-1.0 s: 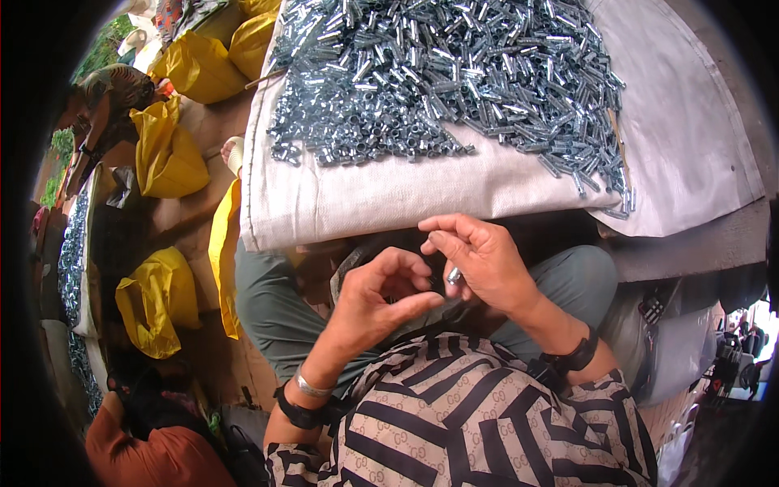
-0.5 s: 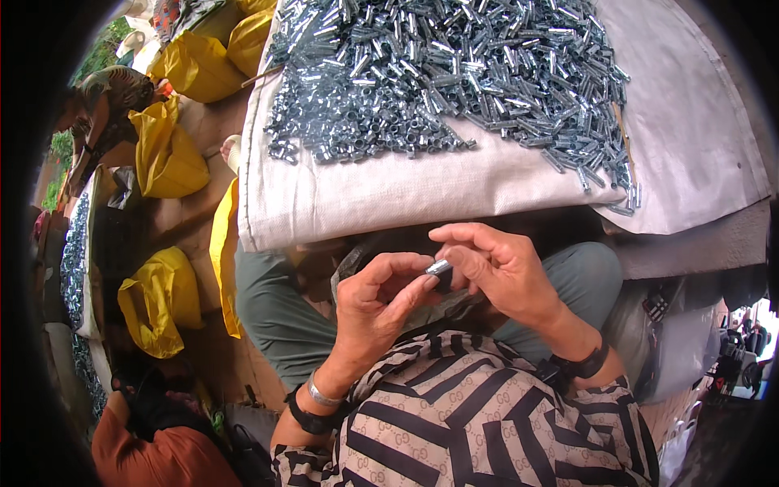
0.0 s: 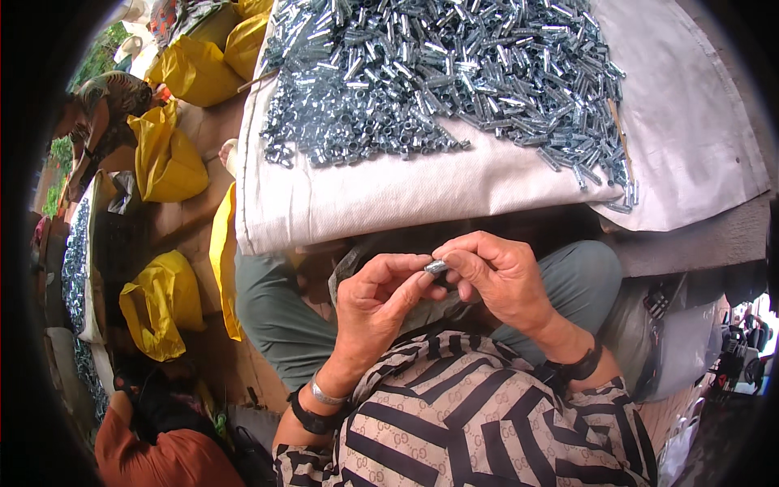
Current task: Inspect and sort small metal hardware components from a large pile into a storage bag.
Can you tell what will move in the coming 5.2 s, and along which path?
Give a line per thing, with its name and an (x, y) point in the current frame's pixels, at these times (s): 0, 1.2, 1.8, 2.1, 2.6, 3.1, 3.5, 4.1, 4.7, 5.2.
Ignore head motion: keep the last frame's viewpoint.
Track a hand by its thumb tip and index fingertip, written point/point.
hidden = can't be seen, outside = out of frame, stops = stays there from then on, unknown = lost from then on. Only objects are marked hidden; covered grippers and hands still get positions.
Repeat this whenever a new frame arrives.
silver metal anchor sleeve: hidden (454, 148) (437, 230) (434, 234) (438, 243) (433, 277) hidden hidden hidden hidden
silver metal anchor sleeve: hidden hidden hidden hidden hidden hidden hidden (481, 190) (458, 211) (455, 213)
small silver cone nut: hidden (398, 167) (419, 230) (419, 235) (425, 246) hidden hidden hidden hidden hidden
left hand: (425, 279)/(428, 260) (401, 175)/(399, 161) (415, 242)/(397, 208) (417, 247)/(395, 212) (421, 258)/(408, 226) (413, 256)/(408, 230) (405, 159)/(403, 150) (401, 171)/(404, 151) (436, 220)/(436, 203) (437, 222)/(435, 204)
right hand: (450, 256)/(440, 255) (475, 159)/(468, 145) (461, 238)/(447, 216) (461, 244)/(445, 220) (466, 250)/(446, 231) (446, 281)/(427, 262) (428, 126)/(416, 106) (486, 193)/(481, 177) (478, 219)/(475, 202) (474, 222)/(471, 203)

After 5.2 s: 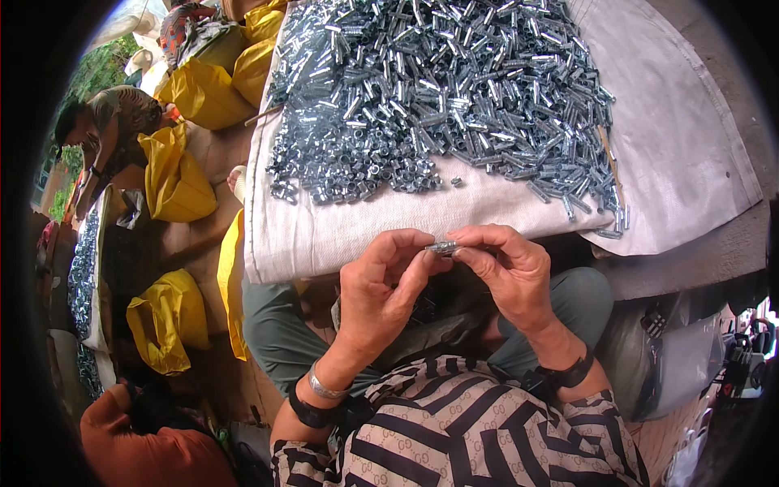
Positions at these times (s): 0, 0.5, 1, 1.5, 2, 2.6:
silver metal anchor sleeve: (446, 247) (446, 282) hidden hidden hidden hidden
silver metal anchor sleeve: hidden hidden hidden (533, 213) (503, 267) (501, 268)
small silver cone nut: (456, 181) (456, 181) (452, 197) (448, 214) (443, 232) (445, 240)
left hand: (429, 256)/(427, 239) (429, 279)/(429, 254) (457, 196)/(454, 187) (463, 195)/(470, 171) (443, 232)/(443, 221) (446, 249)/(443, 232)
right hand: (463, 256)/(460, 238) (463, 279)/(451, 266) (524, 184)/(531, 179) (518, 181)/(516, 172) (479, 242)/(471, 226) (473, 251)/(467, 235)

